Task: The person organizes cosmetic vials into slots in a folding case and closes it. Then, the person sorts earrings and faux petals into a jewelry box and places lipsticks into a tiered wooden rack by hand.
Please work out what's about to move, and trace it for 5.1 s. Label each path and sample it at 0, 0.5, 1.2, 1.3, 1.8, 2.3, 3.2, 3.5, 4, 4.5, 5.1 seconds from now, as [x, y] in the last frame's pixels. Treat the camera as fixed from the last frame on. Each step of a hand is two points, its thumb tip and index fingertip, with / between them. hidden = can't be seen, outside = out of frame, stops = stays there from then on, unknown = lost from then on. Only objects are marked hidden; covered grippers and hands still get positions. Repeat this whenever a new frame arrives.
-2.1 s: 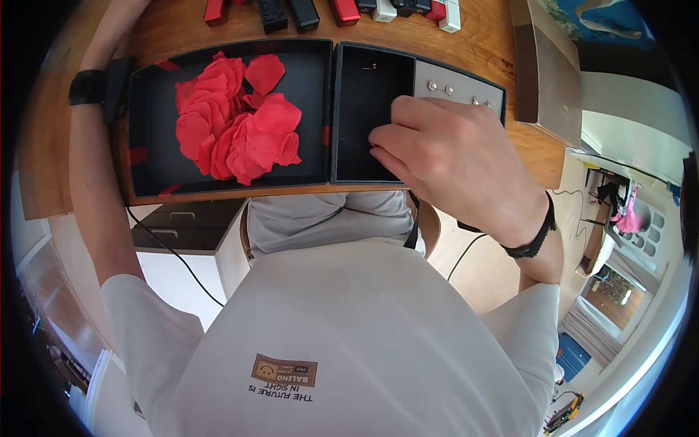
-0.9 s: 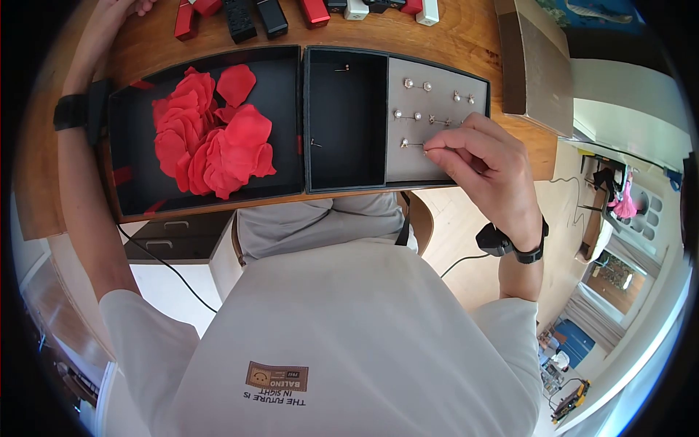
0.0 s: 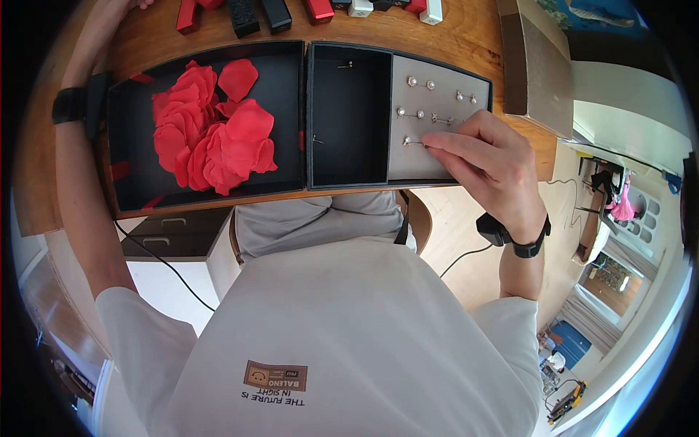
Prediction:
square stud earring: [317, 139] [317, 139] [317, 139] [317, 139] [385, 139] [452, 144] [458, 148] [463, 153] [455, 150] [452, 150] [449, 150]
right hand: [439, 153]/[434, 142] [439, 148]/[435, 136] [438, 147]/[435, 136] [426, 147]/[424, 133] [337, 142]/[340, 131] [459, 152]/[466, 148] [469, 161]/[476, 149] [471, 159]/[480, 151] [462, 156]/[469, 150] [460, 159]/[467, 153] [460, 159]/[465, 145]

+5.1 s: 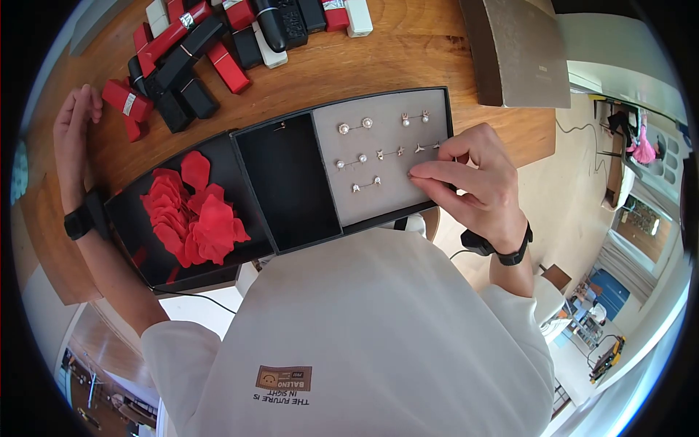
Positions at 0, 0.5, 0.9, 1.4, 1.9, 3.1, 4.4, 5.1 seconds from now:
square stud earring: [282, 126] [282, 126] [282, 126] [282, 126] [282, 126] hidden [433, 169] [428, 167]
right hand: [423, 181]/[422, 171] [423, 180]/[424, 172] [426, 180]/[424, 172] [425, 183]/[424, 171] [427, 181]/[424, 171] [304, 139]/[304, 139] [442, 174]/[444, 166] [444, 173]/[438, 162]

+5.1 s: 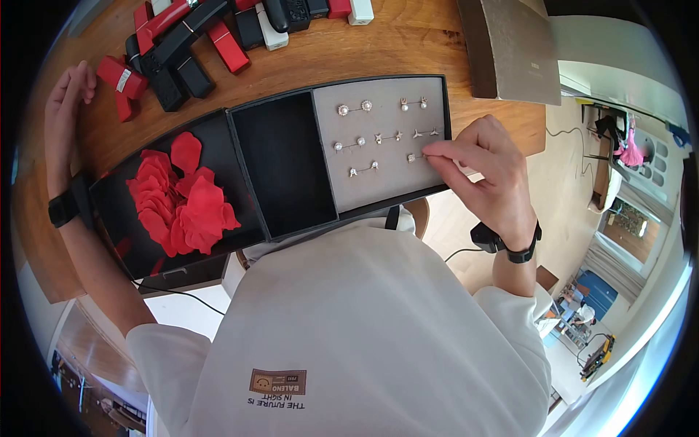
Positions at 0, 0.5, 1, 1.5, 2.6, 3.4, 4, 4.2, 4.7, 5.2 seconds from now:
left hand: [82, 68]/[86, 86] [82, 68]/[86, 87] [82, 68]/[86, 87] [82, 68]/[86, 86] [79, 69]/[83, 86] [76, 77]/[81, 92] [75, 69]/[83, 80] [64, 108]/[68, 114] [153, 216]/[138, 186] [169, 225]/[151, 190]
right hand: [440, 160]/[435, 148] [438, 162]/[434, 150] [438, 161]/[435, 149] [440, 168]/[437, 156] outside outside outside outside outside outside

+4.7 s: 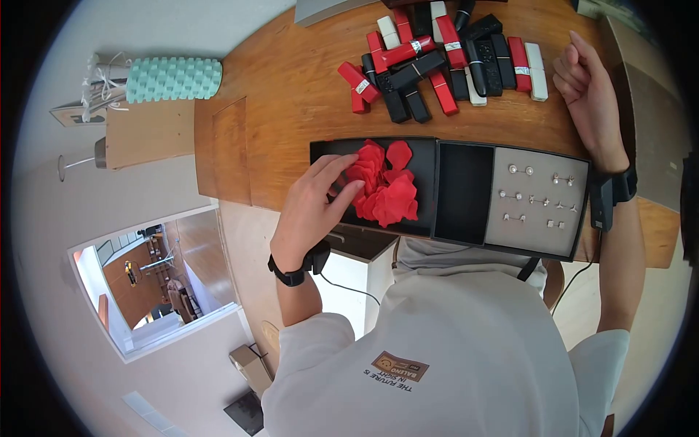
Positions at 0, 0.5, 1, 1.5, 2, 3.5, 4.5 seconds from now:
bunch of red faux petals: hidden [370, 181] [373, 182] [349, 173] [459, 204] [469, 200] [469, 200]
small bunch of red faux petals: hidden hidden hidden hidden hidden [381, 200] [481, 172]
left hand: [357, 183]/[355, 159] [364, 195]/[362, 167] [374, 197]/[369, 173] [354, 183]/[342, 167] [448, 216]/[442, 191] [393, 212]/[378, 189] [440, 210]/[442, 195]

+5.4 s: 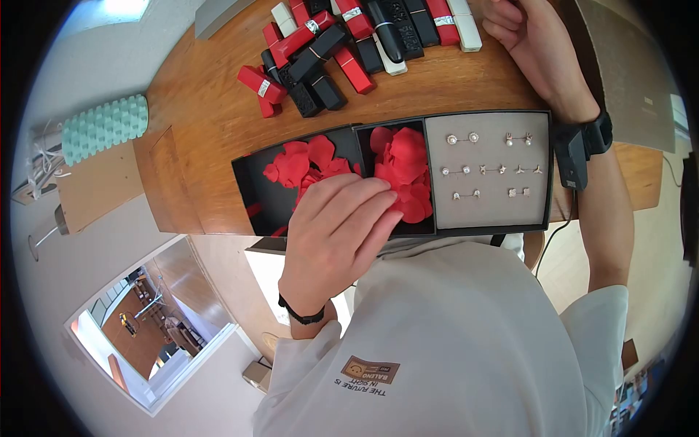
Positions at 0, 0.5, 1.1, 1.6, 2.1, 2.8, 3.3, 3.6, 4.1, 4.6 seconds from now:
bunch of red faux petals: hidden hidden [381, 172] [400, 172] [406, 160] [393, 155] stops
left hand: [390, 216]/[389, 201] [393, 204]/[386, 181] [358, 183]/[356, 161] [382, 191]/[377, 170] [398, 188]/[396, 162] [395, 212]/[389, 191] [357, 197]/[350, 175] [260, 177]/[252, 167] [273, 174]/[269, 163] [287, 183]/[277, 165]

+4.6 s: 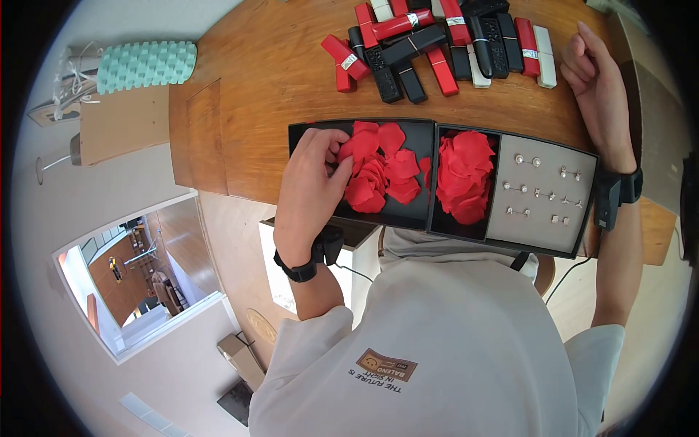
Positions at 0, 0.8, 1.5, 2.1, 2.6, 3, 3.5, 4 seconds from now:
thin stack of red faux petals: [346, 150] [329, 145] [466, 211] stops
bunch of red faux petals: hidden hidden hidden hidden [364, 173] [364, 173] [367, 177] [427, 205]
left hand: [347, 161]/[342, 141] [331, 156]/[320, 146] [460, 253]/[465, 228] [360, 170]/[348, 154] [351, 152]/[345, 144] [343, 156]/[335, 146] [363, 171]/[350, 164] [422, 202]/[411, 183]

